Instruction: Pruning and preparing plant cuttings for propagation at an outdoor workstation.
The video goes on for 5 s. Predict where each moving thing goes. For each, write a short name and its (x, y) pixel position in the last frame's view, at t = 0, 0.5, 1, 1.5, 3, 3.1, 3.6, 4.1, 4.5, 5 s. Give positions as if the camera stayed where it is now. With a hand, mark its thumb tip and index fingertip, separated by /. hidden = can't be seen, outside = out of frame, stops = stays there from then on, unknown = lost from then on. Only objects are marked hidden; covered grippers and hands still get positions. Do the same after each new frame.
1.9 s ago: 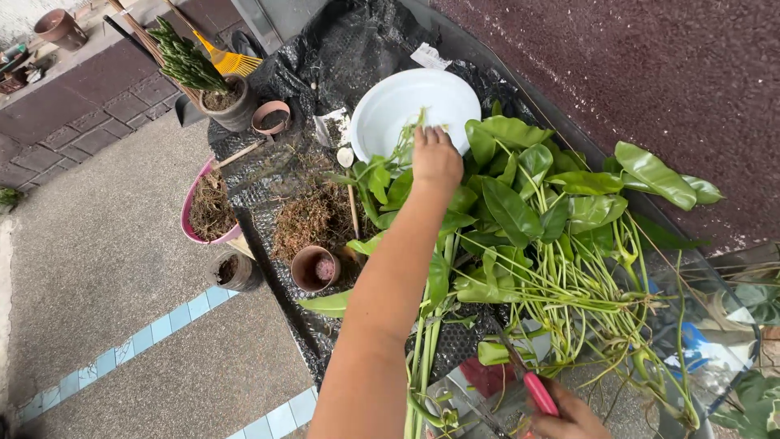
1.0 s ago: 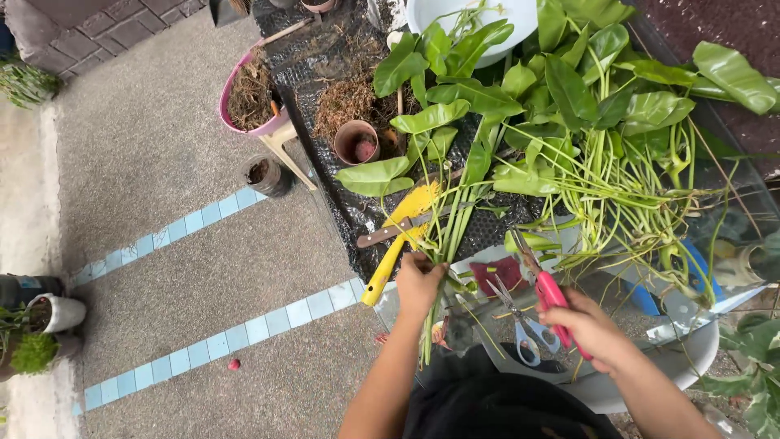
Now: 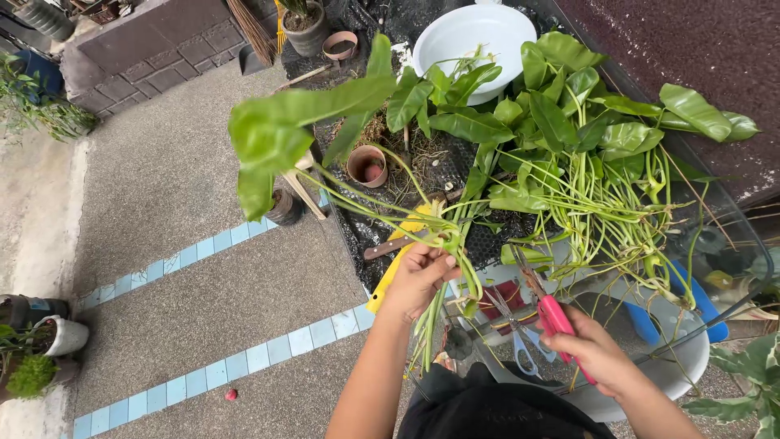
pink-handled pruning shears: (548, 310) (532, 293) (541, 296) stops
blue-handled scissors: (518, 335) (518, 335) (518, 335) (518, 335) (515, 336) (517, 338) (529, 339) (508, 339) (505, 325) (508, 330)
leafy cutting with long curved stalks: (372, 201) (385, 207) (457, 245) (427, 236) (380, 252) (379, 253) (380, 253) (380, 251) (385, 256) (378, 245)
left hand: (448, 259)/(447, 246) (466, 264)/(473, 232) (466, 265)/(475, 245) (475, 268)/(482, 248) (439, 256)/(441, 245) (440, 259)/(442, 246) (439, 257)/(440, 243) (449, 255)/(452, 243) (457, 259)/(461, 247) (444, 254)/(443, 248)
right hand: (550, 338)/(541, 312) (526, 316)/(545, 274) (533, 318)/(558, 278) (485, 273)/(484, 262) (526, 356)/(537, 328) (522, 363)/(533, 340) (537, 356)/(529, 336) (514, 360)/(503, 333) (503, 340)/(499, 322) (512, 343)/(521, 328)

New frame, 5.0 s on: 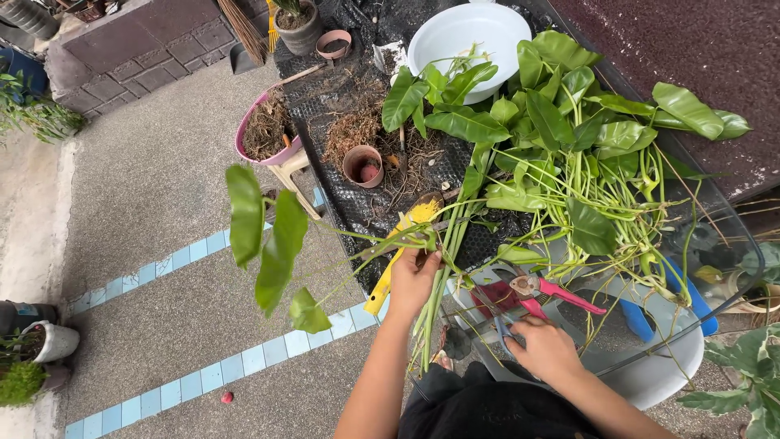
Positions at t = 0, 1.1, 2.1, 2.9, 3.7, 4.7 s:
leafy cutting with long curved stalks: (372, 244) (450, 194) (490, 126) outside (430, 122) (388, 252)
left hand: (439, 253)/(437, 246) (470, 265)/(453, 245) (479, 223)/(457, 196) (451, 230)/(441, 205) (465, 187)/(456, 162) (450, 256)/(439, 242)
right hand: (507, 340)/(515, 325) (516, 271)/(511, 258) (489, 91)/(485, 89) outside (442, 117)/(431, 65) (561, 329)/(574, 282)

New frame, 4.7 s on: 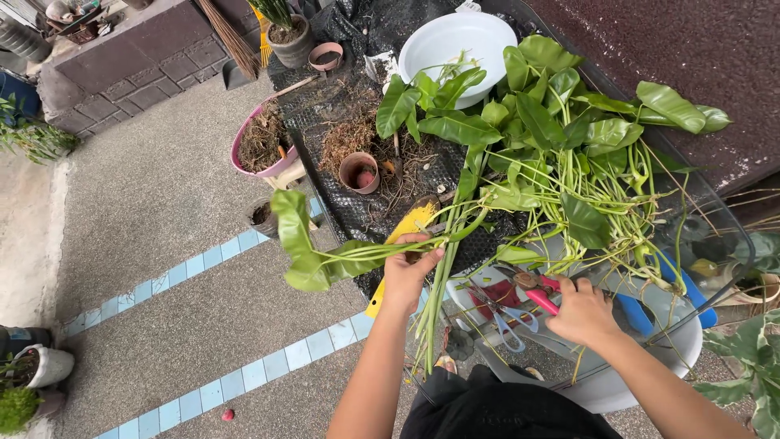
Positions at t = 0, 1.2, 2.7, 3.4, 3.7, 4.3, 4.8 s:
pink-handled pruning shears: (542, 291) (498, 306) (513, 300) stops
leafy cutting with long curved stalks: (378, 250) (400, 318) (483, 24) (431, 90) (412, 98) stops
leafy cutting with thick stem: hidden hidden hidden hidden hidden (550, 185) (541, 98)
left hand: (440, 252)/(428, 239) (447, 272)/(436, 266) (450, 197)/(420, 157) (439, 241)/(420, 217) (446, 254)/(430, 230) (478, 302)/(468, 275) (487, 285)/(478, 261)
right hand: (553, 320)/(563, 273) (500, 331)/(493, 318) (477, 11)/outside (448, 119)/(470, 88) (548, 195)/(554, 177) (590, 217)/(580, 194) (603, 160)/(603, 135)

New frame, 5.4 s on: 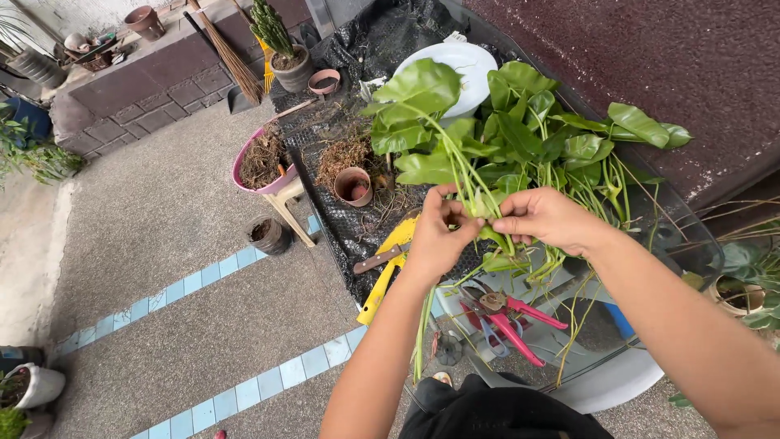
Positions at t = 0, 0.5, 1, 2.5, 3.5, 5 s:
pink-handled pruning shears: (506, 313) (506, 313) (506, 313) (506, 313) (509, 315) (489, 303)
leafy cutting with thick stem: (461, 171) (468, 201) (446, 218) (453, 211) (384, 233) (378, 255)
left hand: (481, 223)/(461, 190) (462, 244)/(460, 228) (450, 243)/(438, 216) (454, 244)/(448, 222) (421, 239)/(417, 236) (434, 252)/(426, 237)
right hand: (498, 229)/(493, 230) (490, 236)/(480, 219) (472, 246)/(473, 237) (463, 210)/(462, 199) (508, 372)/(512, 313) (491, 344)/(501, 285)

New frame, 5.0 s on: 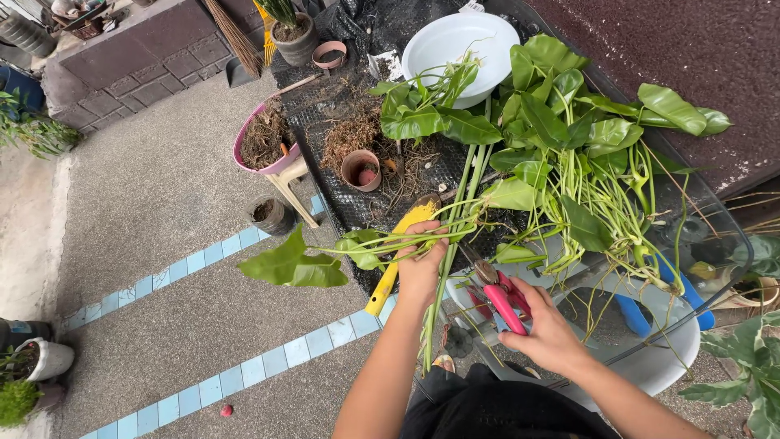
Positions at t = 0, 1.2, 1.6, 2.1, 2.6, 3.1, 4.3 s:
pink-handled pruning shears: (500, 296) (503, 288) (509, 300) (505, 310) (498, 307) (497, 316) (506, 336)
leafy cutting with thick stem: (384, 244) (371, 246) (372, 252) (384, 254) (389, 264) (411, 312) (425, 325)
left hand: (444, 242)/(436, 226) (444, 254)/(442, 241) (443, 259)/(443, 245) (437, 256)/(428, 232) (451, 263)/(437, 239) (456, 264)/(448, 251) (472, 287)/(460, 266)
right hand: (501, 339)/(513, 278) (504, 331)/(527, 276) (515, 332)/(521, 291) (517, 351)/(511, 319) (502, 348)/(520, 294) (499, 358)/(499, 309) (512, 373)/(499, 343)

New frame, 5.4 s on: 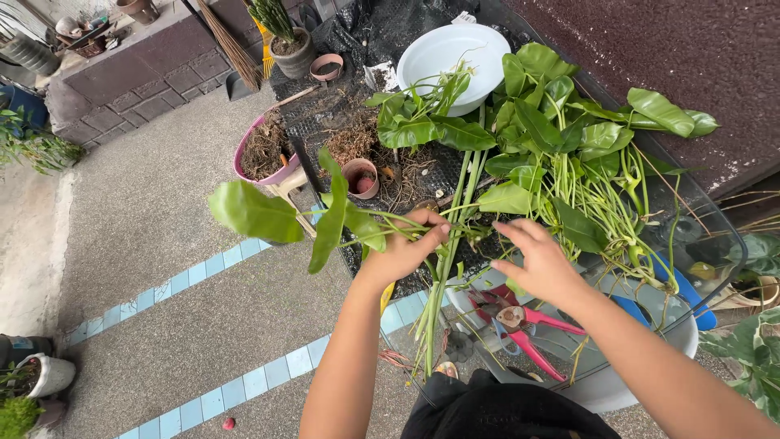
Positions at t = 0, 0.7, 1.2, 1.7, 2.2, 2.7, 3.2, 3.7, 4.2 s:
leafy cutting with thick stem: (366, 223) (363, 170) (289, 190) (344, 200) (398, 203) (449, 179) (426, 156) (347, 192) (350, 234)
large-leaf cutting with roots: hidden (507, 152) (537, 164) (595, 189) (554, 183) (506, 146) (436, 137) (330, 171) (327, 217)
left hand: (443, 229)/(442, 227) (388, 179)/(402, 182) (304, 208)/(315, 196) (395, 242)/(389, 227) (449, 245)/(446, 233) (465, 241)/(467, 225) (472, 193)/(467, 187) (397, 198)/(392, 207) (410, 242)/(409, 244)
right hand: (493, 267)/(495, 228) (514, 207)/(504, 198) (549, 210)/(550, 202) (536, 221)/(532, 218) (501, 217)/(495, 213) (464, 205)/(461, 200) (462, 175)/(449, 139) (527, 332)/(531, 318) (527, 360)/(527, 308)

